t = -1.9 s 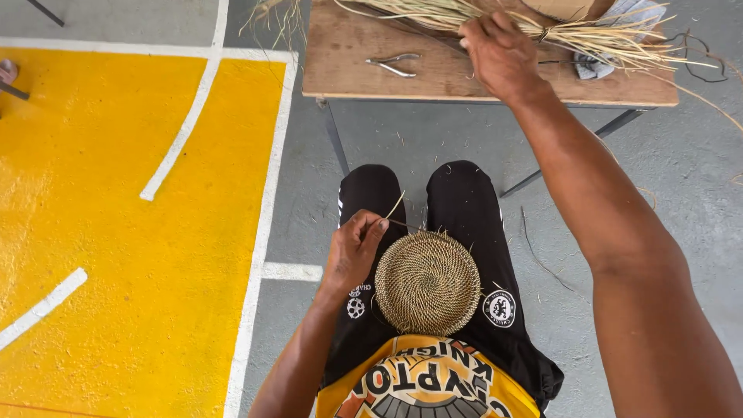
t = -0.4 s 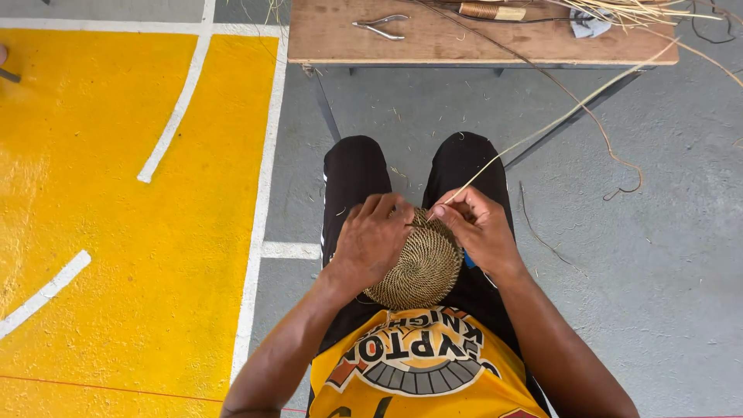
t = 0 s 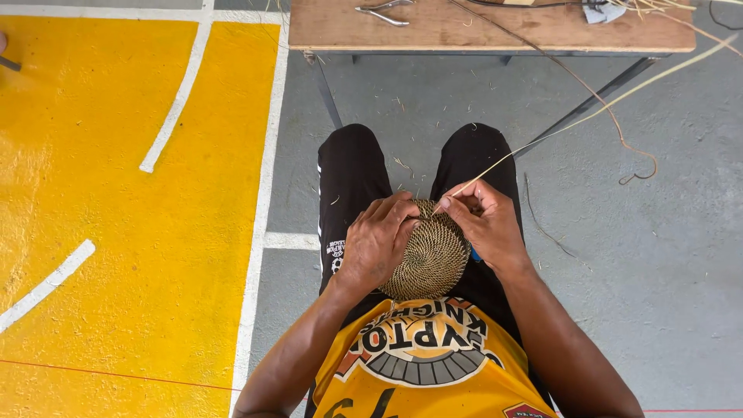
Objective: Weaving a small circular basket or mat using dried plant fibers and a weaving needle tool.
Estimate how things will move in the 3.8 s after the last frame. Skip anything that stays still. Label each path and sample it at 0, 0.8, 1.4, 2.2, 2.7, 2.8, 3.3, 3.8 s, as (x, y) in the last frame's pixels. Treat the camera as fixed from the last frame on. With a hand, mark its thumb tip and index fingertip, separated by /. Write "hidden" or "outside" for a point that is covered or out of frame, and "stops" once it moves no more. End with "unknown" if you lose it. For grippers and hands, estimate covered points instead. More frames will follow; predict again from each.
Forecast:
long pale fiber strand: (575, 122) (574, 122) (542, 135) (533, 131) (522, 109) (515, 106) (520, 114) (520, 125)

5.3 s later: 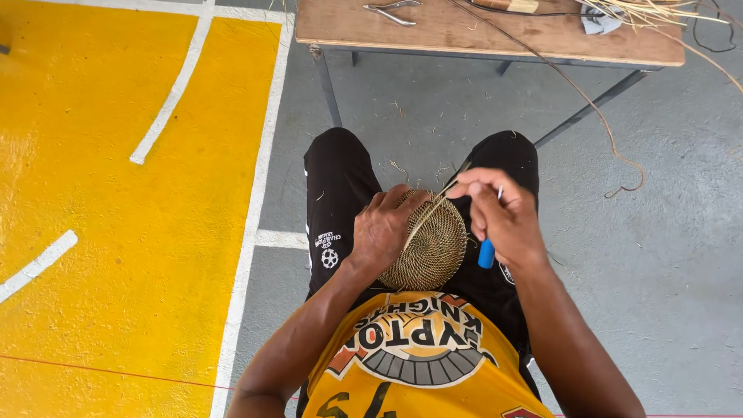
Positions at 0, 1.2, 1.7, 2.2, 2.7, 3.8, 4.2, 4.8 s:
long pale fiber strand: (437, 203) (452, 206) (417, 187) (456, 200) (339, 203) (502, 200) (535, 220) (497, 229)
weaving awl with blue and wooden handle: (488, 247) (479, 198) (477, 208) (502, 218) hidden (581, 230) (645, 216) (498, 192)
left hand: (403, 214)/(423, 194) (409, 222)/(431, 200) (408, 216)/(425, 197) (407, 203)/(406, 197) (413, 206)/(410, 196) (395, 219)/(420, 198) (399, 223)/(426, 200) (409, 228)/(430, 203)
right hand: (478, 180)/(466, 176) (449, 194)/(446, 191) (447, 203)/(441, 194) (477, 195)/(526, 156) (417, 224)/(420, 212) (577, 191)/(570, 193) (720, 197)/(684, 179) (466, 176)/(469, 175)

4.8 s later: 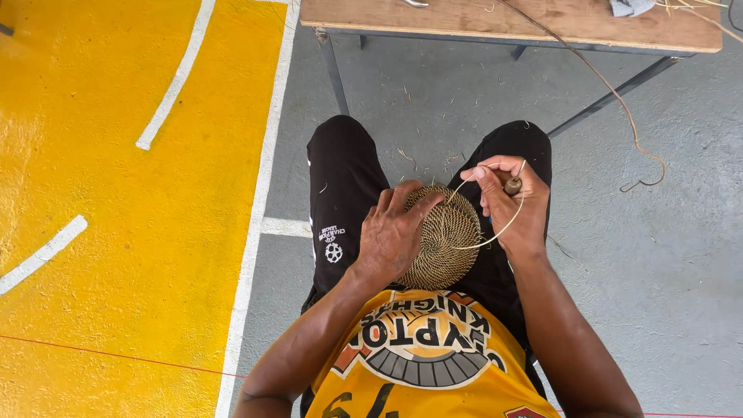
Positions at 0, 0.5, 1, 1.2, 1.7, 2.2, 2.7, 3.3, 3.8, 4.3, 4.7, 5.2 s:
long pale fiber strand: (509, 225) (501, 235) (458, 221) (455, 218) (440, 163) (464, 124) (449, 125) (445, 165) (490, 271) (485, 220) (497, 198) (485, 205)
weaving awl with blue and wooden handle: (512, 186) (488, 194) (482, 194) (480, 194) (468, 215) (467, 185) hidden hidden (551, 253) (473, 187) stops
left hand: (416, 221)/(438, 195) (415, 223)/(439, 197) (424, 214)/(427, 196) (423, 214)/(428, 197) (420, 197)/(416, 183) (414, 199)/(437, 179) (416, 198)/(433, 183) (421, 191)/(425, 179) (419, 196)/(432, 178) (428, 201)/(423, 195) (430, 205)/(425, 194) (431, 206)/(426, 194)
right hand: (478, 168)/(481, 167) (459, 189)/(459, 184) (453, 191)/(455, 192) (451, 195)/(456, 196) (444, 201)/(446, 193) (441, 187)/(445, 185) (438, 202)/(432, 190) (408, 265)/(407, 259) (540, 219)/(555, 202) (443, 184)/(441, 175) (450, 180)/(454, 186) (448, 188)/(453, 189)

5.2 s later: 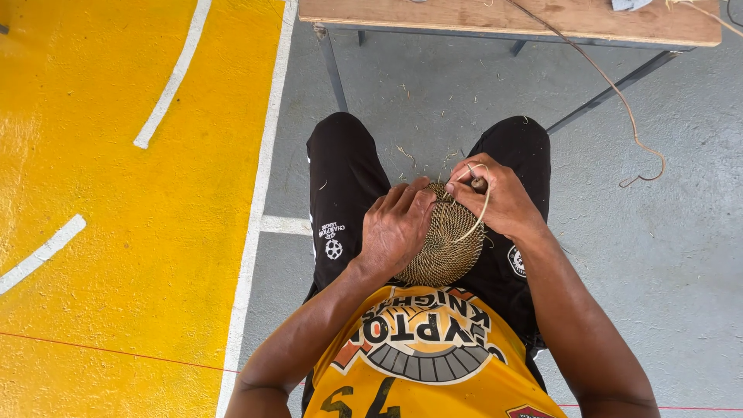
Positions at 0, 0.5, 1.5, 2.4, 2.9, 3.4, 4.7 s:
long pale fiber strand: (485, 203) (460, 191) (455, 160) (442, 130) (437, 145) (433, 146) (469, 237)
weaving awl with blue and wooden handle: (478, 183) (494, 190) (463, 231) hidden hidden hidden (493, 198)
left hand: (432, 205)/(427, 193) (428, 199)/(423, 191) (429, 201)/(423, 197) (415, 202)/(432, 183) (417, 200)/(431, 180) (418, 198)/(430, 178) (424, 203)/(428, 188)
right hand: (448, 187)/(453, 188) (469, 176)/(471, 167) (444, 214)/(441, 211) (434, 206)/(434, 199) (435, 223)/(431, 218) (437, 216)/(431, 218) (461, 186)/(457, 175)

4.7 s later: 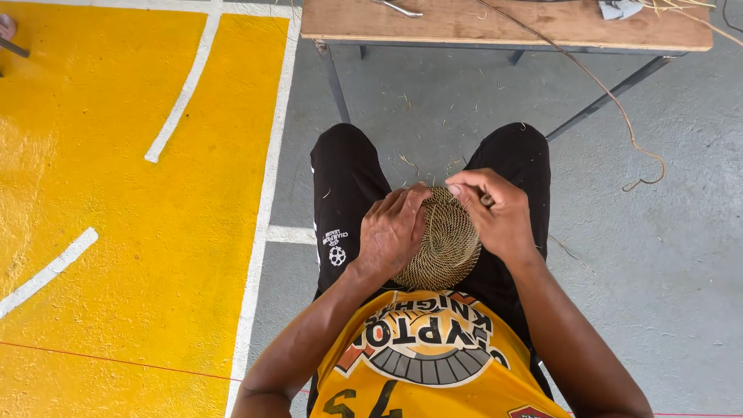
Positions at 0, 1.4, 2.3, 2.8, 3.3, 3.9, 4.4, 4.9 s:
long pale fiber strand: (464, 238) (490, 201) (456, 148) (430, 148) (427, 161) (426, 236) (451, 209) (462, 197)
weaving awl with blue and wooden handle: (486, 200) (479, 196) hidden hidden hidden (483, 233) (463, 194) (467, 187)
right hand: (455, 188)/(451, 178) (448, 206)/(451, 200) (440, 198)/(441, 199) (439, 199)/(441, 193) (425, 233)/(415, 237) (450, 213)/(451, 203) (434, 190)/(434, 180) (438, 185)/(442, 192)

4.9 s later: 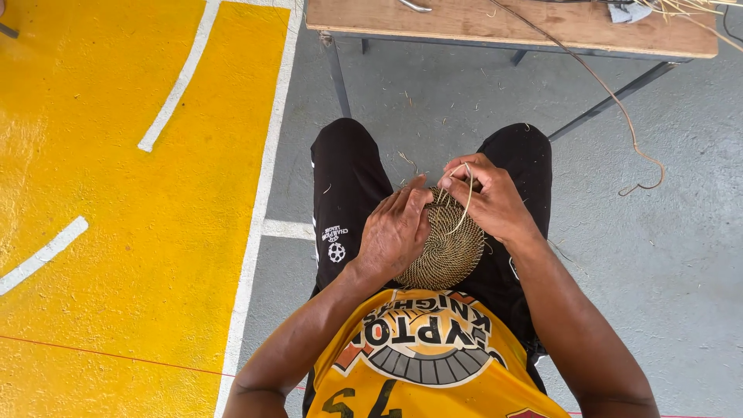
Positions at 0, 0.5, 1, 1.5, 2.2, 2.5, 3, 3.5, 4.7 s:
round woven fiber basket: (438, 238) (438, 240) (436, 238) (437, 237) (433, 234) (435, 234) (422, 236) (439, 237) (432, 230)
long pale fiber strand: (468, 195) (468, 195) (454, 198) (452, 200) (428, 204) (432, 208) (440, 177) (452, 138) (434, 162)
left hand: (423, 208)/(425, 196) (423, 209)/(425, 189) (422, 210)/(424, 196) (422, 209)/(422, 198) (421, 199)/(416, 190) (423, 199)/(419, 184) (415, 200)/(418, 190) (426, 203)/(438, 184) (419, 194)/(431, 174)
right hand: (444, 182)/(447, 189) (445, 184)/(447, 191) (443, 189)/(448, 188) (438, 195)/(439, 194) (424, 243)/(429, 239) (435, 243)/(432, 245) (423, 218)/(428, 209) (438, 182)/(439, 177) (430, 226)/(417, 226)

